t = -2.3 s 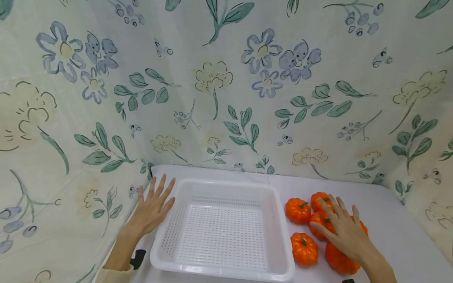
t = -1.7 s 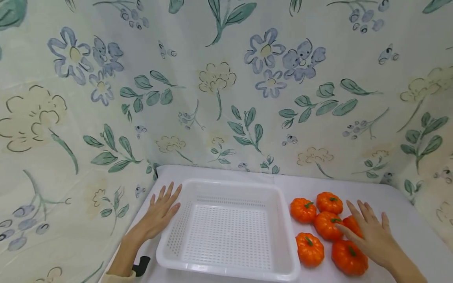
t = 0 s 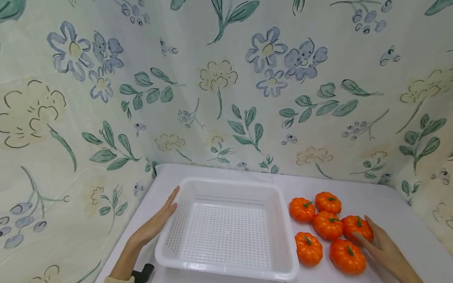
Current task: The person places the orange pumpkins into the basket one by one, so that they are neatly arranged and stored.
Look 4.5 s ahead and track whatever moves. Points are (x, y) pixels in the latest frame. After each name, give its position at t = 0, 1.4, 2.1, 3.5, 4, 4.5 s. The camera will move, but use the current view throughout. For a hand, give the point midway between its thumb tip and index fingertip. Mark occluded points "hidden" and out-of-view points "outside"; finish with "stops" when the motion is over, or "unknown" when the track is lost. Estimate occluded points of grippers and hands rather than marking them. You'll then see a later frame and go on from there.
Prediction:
small orange pumpkin: (357, 230) (360, 219) (313, 201) (224, 200) (210, 206) (204, 211)
right hand: (368, 225) (368, 214) (318, 197) (226, 196) (212, 204) (205, 210)

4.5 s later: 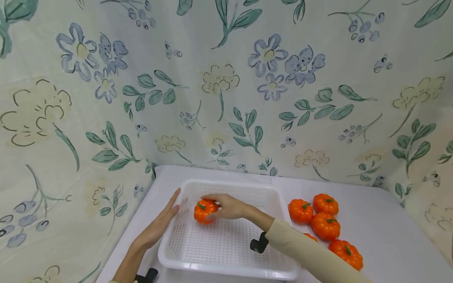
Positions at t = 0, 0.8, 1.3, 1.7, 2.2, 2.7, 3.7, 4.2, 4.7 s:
right hand: (206, 210) (202, 212) (203, 211) (225, 199) (283, 193) (319, 198) (339, 201) (334, 201) (331, 200)

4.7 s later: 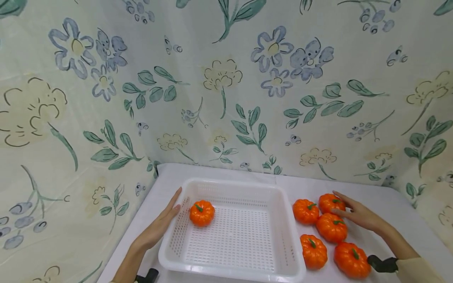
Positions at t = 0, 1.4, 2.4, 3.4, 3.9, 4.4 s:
small orange pumpkin: (331, 205) (318, 188) (260, 182) (228, 207) (226, 213) (227, 216)
right hand: (337, 201) (323, 185) (264, 180) (230, 204) (228, 211) (229, 215)

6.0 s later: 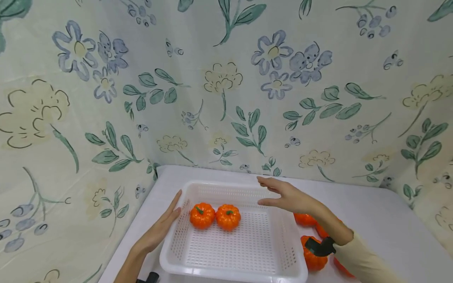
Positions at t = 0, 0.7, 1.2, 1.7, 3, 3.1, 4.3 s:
small orange pumpkin: (326, 231) (326, 231) (326, 231) (326, 231) (332, 229) (332, 229) (315, 206)
right hand: (262, 191) (319, 195) (341, 214) (342, 226) (336, 226) (337, 225) (320, 203)

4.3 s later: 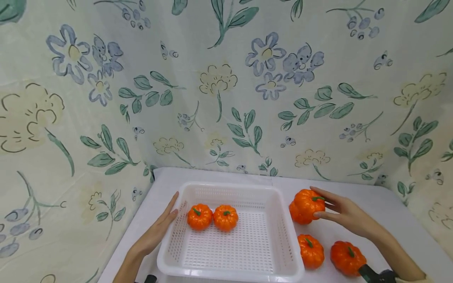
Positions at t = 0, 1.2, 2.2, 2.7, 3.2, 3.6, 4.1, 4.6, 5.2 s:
small orange pumpkin: (309, 204) (259, 209) (250, 219) stops
right hand: (315, 202) (264, 206) (252, 218) (253, 218) (260, 206) (285, 198) (314, 196) (312, 208) (303, 210)

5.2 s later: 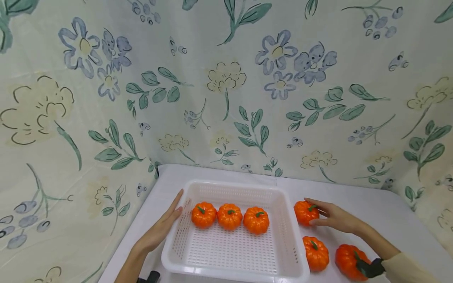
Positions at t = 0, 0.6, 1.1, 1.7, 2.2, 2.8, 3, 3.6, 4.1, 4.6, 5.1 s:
small orange pumpkin: (306, 213) (305, 212) (307, 200) (292, 186) (262, 191) (219, 213) (209, 224) (199, 244) (198, 250) stops
right hand: (309, 212) (308, 211) (311, 198) (296, 185) (266, 189) (221, 212) (212, 221) (200, 243) (199, 249) (199, 247) (217, 226)

